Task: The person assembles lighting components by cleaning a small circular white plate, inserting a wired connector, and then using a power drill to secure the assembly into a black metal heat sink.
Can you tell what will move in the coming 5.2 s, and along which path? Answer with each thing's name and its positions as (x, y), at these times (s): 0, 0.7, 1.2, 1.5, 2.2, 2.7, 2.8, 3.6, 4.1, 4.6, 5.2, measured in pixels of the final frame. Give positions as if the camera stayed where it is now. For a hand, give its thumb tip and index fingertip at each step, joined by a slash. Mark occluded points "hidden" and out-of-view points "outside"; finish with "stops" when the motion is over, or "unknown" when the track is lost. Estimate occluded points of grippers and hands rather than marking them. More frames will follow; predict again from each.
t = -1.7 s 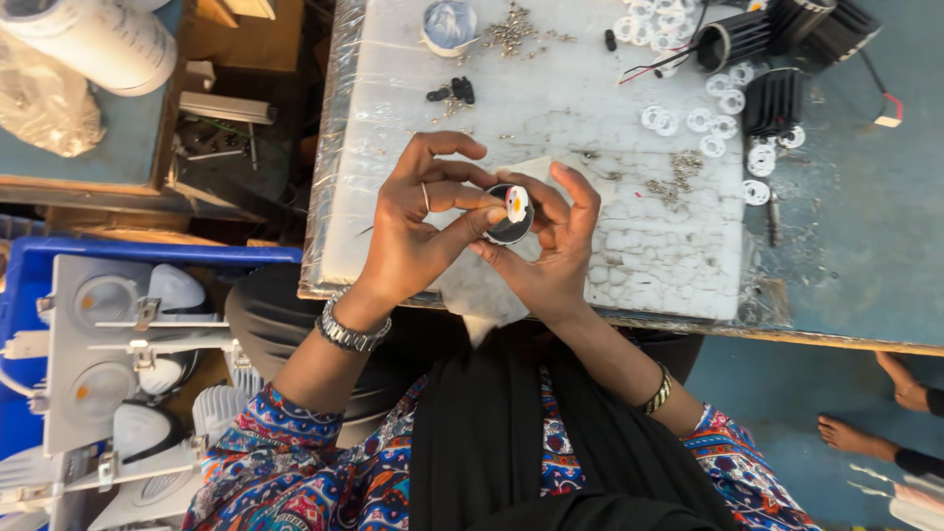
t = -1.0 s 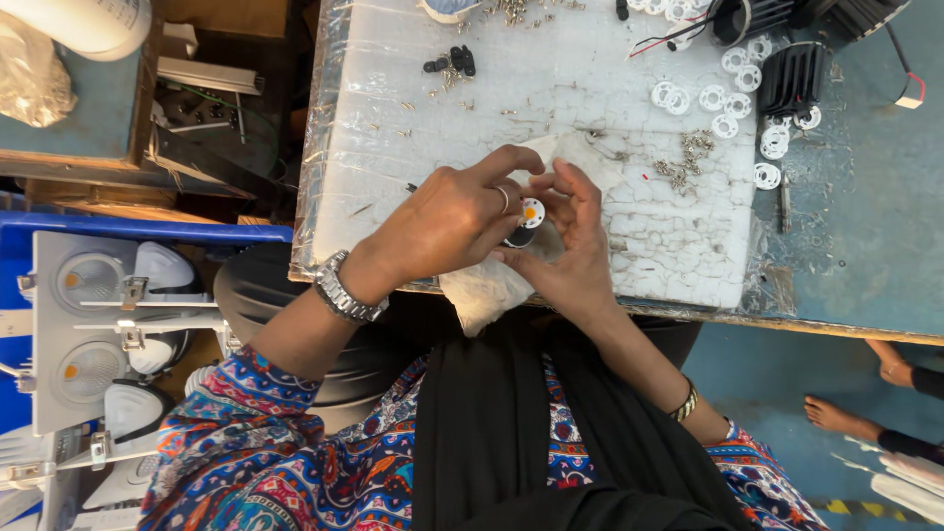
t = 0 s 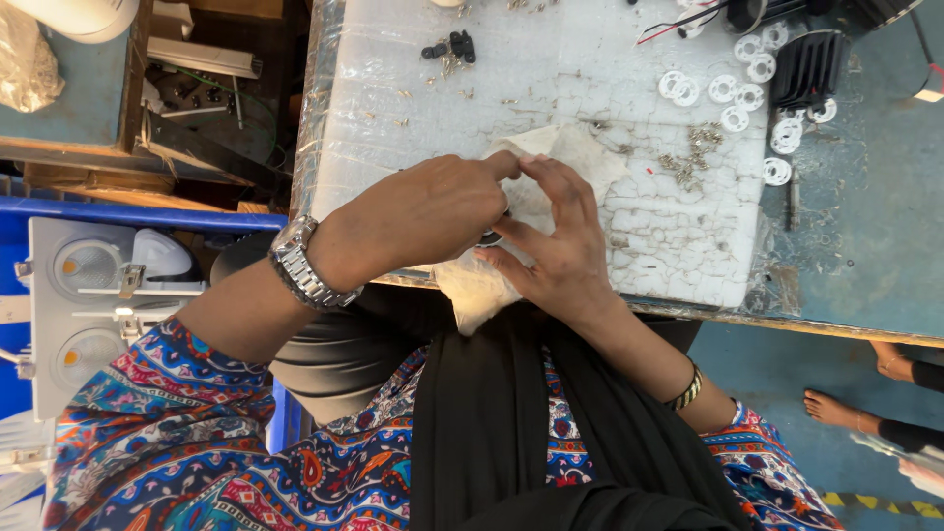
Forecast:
black finned heat sink with cable: (493, 232) (492, 228) (490, 225) (493, 225) (492, 214) (536, 208) (526, 223) (505, 229) (502, 239) (492, 230) (489, 233)
round white LED plate: hidden hidden hidden hidden (490, 215) (498, 221) (500, 223) (515, 234) (512, 241) (492, 230) (485, 231)
left hand: (470, 223)/(464, 219) (474, 219)/(464, 218) (470, 218)/(466, 213) (471, 213)/(467, 210) (454, 216)/(458, 175) (479, 196)/(494, 186) (485, 184)/(502, 180) (440, 151)/(468, 163) (435, 144)/(468, 156) (416, 139)/(388, 119) (490, 282)/(475, 230)
right hand: (485, 253)/(495, 220) (481, 255)/(489, 223) (481, 257)/(486, 222) (475, 262)/(486, 226) (474, 248)/(491, 220) (523, 231)/(542, 206) (507, 251)/(531, 230) (474, 258)/(513, 235) (473, 264)/(503, 236) (475, 255)/(492, 232) (470, 261)/(517, 201)

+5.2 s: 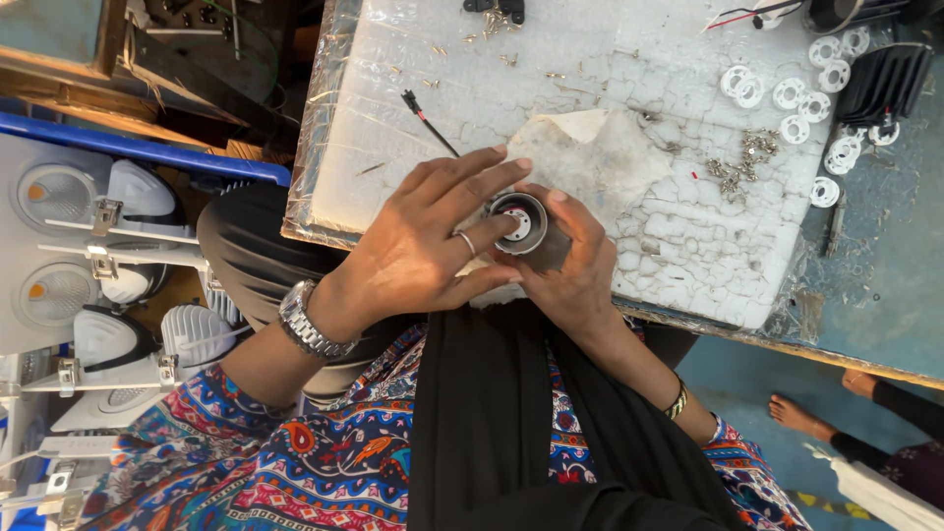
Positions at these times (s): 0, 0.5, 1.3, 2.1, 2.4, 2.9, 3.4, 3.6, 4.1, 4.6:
black finned heat sink with cable: (518, 224) (517, 227) (517, 232) (519, 230) (525, 227) (544, 221) (536, 218) stops
round white LED plate: (516, 223) (515, 226) (513, 228) (514, 228) (522, 225) (541, 220) (532, 218) stops
left hand: (515, 279)/(507, 221) (520, 285)/(505, 227) (533, 305)/(494, 239) (524, 311)/(492, 242) (500, 270)/(488, 242) (511, 254)/(508, 229) (498, 253)/(505, 225) (501, 252)/(513, 214) (525, 258)/(510, 221) (528, 258)/(511, 218)
right hand: (491, 249)/(557, 196) (490, 258)/(562, 200) (492, 255)/(554, 199) (504, 250)/(547, 191) (658, 209)/(772, 102) outside unknown

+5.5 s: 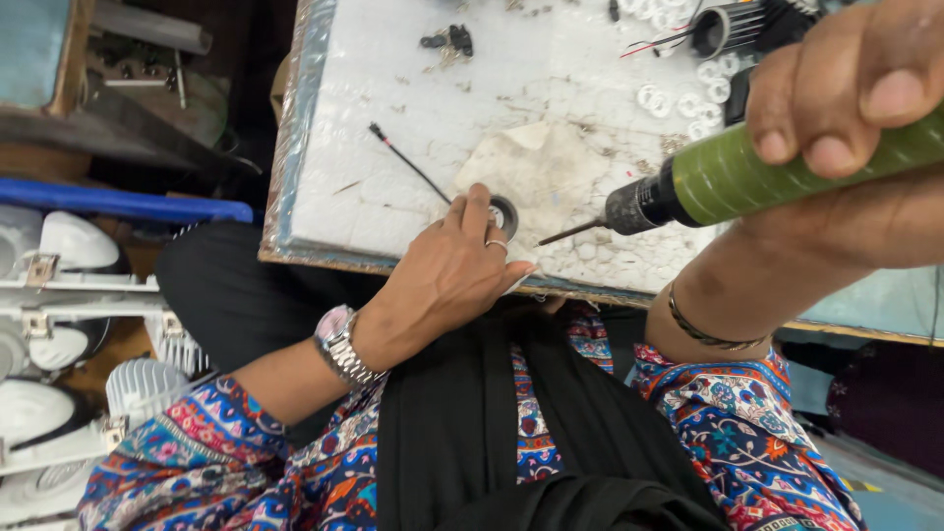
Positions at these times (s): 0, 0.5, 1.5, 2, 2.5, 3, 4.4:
green electric screwdriver: (767, 170) (711, 158) (702, 166) (719, 149) (736, 158) (741, 167) (720, 188)
left hand: (528, 272)/(488, 236) (514, 255)/(483, 236) stops
right hand: outside/(841, 125) outside/(777, 127) outside/(766, 141) outside/(773, 134) (941, 179)/(768, 136) (935, 211)/(758, 143) (909, 150)/(821, 150)

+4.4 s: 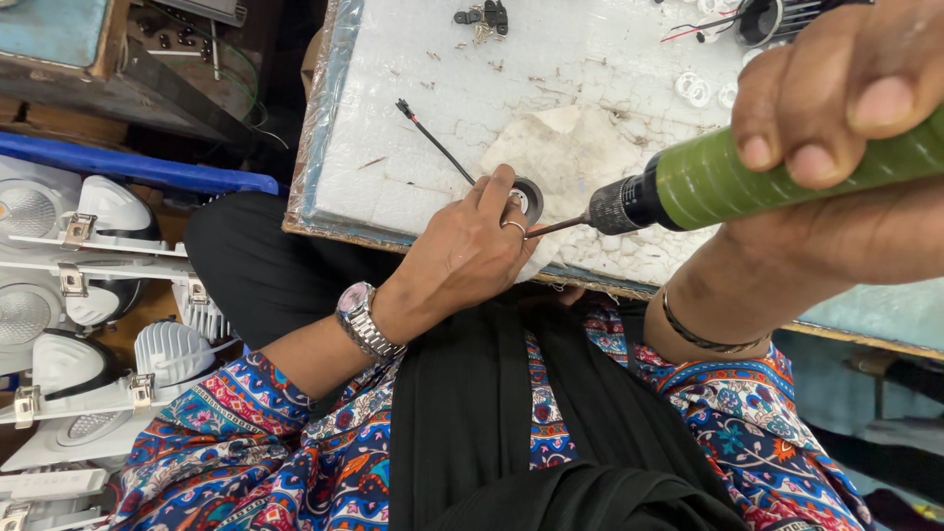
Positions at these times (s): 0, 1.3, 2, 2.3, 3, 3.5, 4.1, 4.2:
black finned heat sink with cable: (524, 199) (520, 197) (516, 203) (517, 205) (504, 207) (507, 224) (530, 214) (527, 207)
green electric screwdriver: (760, 174) (746, 90) (736, 81) (708, 74) (737, 82) (821, 159) (929, 117) outside
left hand: (530, 241)/(509, 212) (532, 236)/(497, 220) (534, 237)/(503, 220) (533, 240)/(507, 228) (527, 239)/(515, 214) (517, 248)/(527, 187) (538, 233)/(559, 178) (544, 230)/(564, 166)
right hand: outside/(879, 134) outside/(726, 88) outside/(703, 70) (930, 57)/(677, 76) outside/(751, 70) (926, 133)/(816, 123) outside outside

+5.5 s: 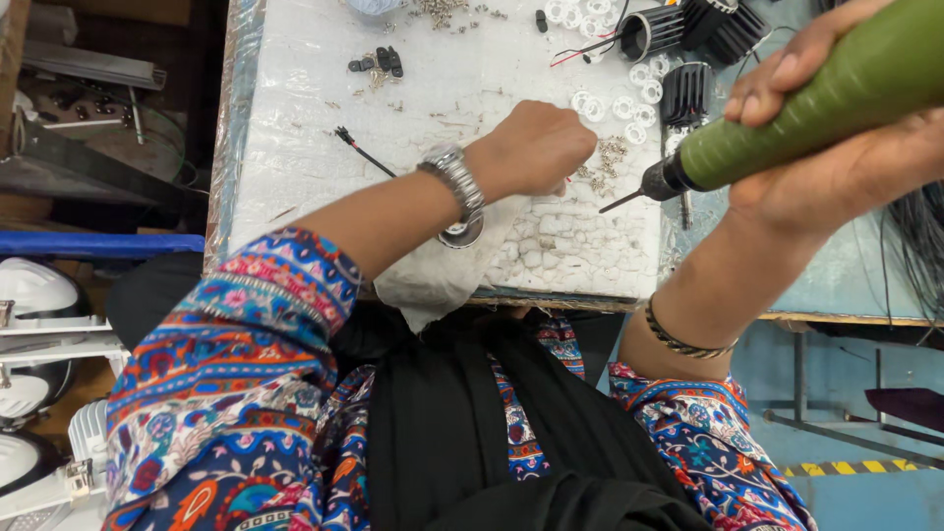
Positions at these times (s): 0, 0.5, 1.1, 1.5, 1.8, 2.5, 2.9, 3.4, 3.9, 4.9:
black finned heat sink with cable: (462, 229) (462, 229) (473, 204) (471, 203) (468, 209) (474, 208) (468, 211) (470, 215) (476, 218) (485, 221)
round white LED plate: (457, 227) (457, 227) (465, 204) (463, 203) (462, 216) (468, 214) (464, 211) (467, 213) (470, 212) hidden
green electric screwdriver: (797, 121) (785, 122) (680, 176) (655, 169) (628, 162) (595, 140) (619, 168) (661, 136) hidden hidden
left hand: (558, 183)/(555, 169) (565, 166)/(559, 160) (473, 239)/(460, 231) (468, 244)/(456, 236) (471, 253)/(458, 223) (479, 247)/(460, 206) (480, 250)/(465, 175) (473, 248)/(465, 185) (477, 242)/(467, 181) (487, 256)/(471, 188)
right hand: outside/(821, 85) (943, 143)/(815, 100) (860, 156)/(791, 137) (827, 162)/(754, 126) (813, 198)/(706, 116) (810, 200)/(603, 81) (756, 279)/(602, 77) (860, 100)/(690, 41) (541, 115)/(516, 79) (488, 182)/(485, 172)

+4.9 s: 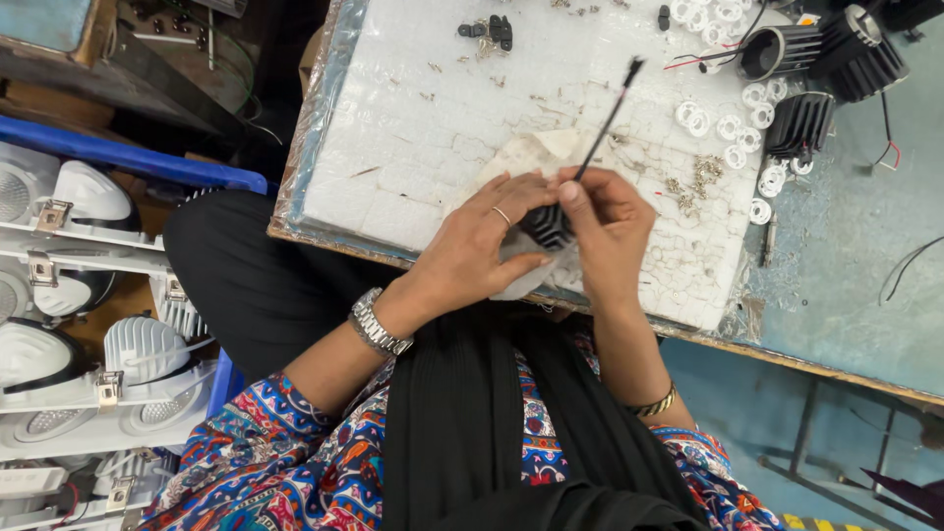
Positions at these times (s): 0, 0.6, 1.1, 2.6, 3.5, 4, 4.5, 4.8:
black finned heat sink with cable: (544, 223) (530, 213) (525, 214) (529, 221) (525, 225) (515, 222) (512, 218) (523, 217)
small black plastic cable clamp: hidden hidden hidden hidden (500, 49) (500, 49) (532, 66) (576, 209)
left hand: (548, 261)/(552, 190) (533, 248)/(535, 169) (528, 249)/(544, 195) (529, 265)/(540, 222) (524, 256)/(544, 225) (515, 253)/(534, 223) (515, 252)/(526, 220) (530, 250)/(532, 214)
right hand: (564, 186)/(562, 176) (561, 173)/(567, 174) (542, 250)/(559, 251) (525, 272)/(525, 269) (523, 45)/(511, 16) (524, 71)/(523, 43) (550, 84)/(553, 72) (594, 216)/(607, 187)

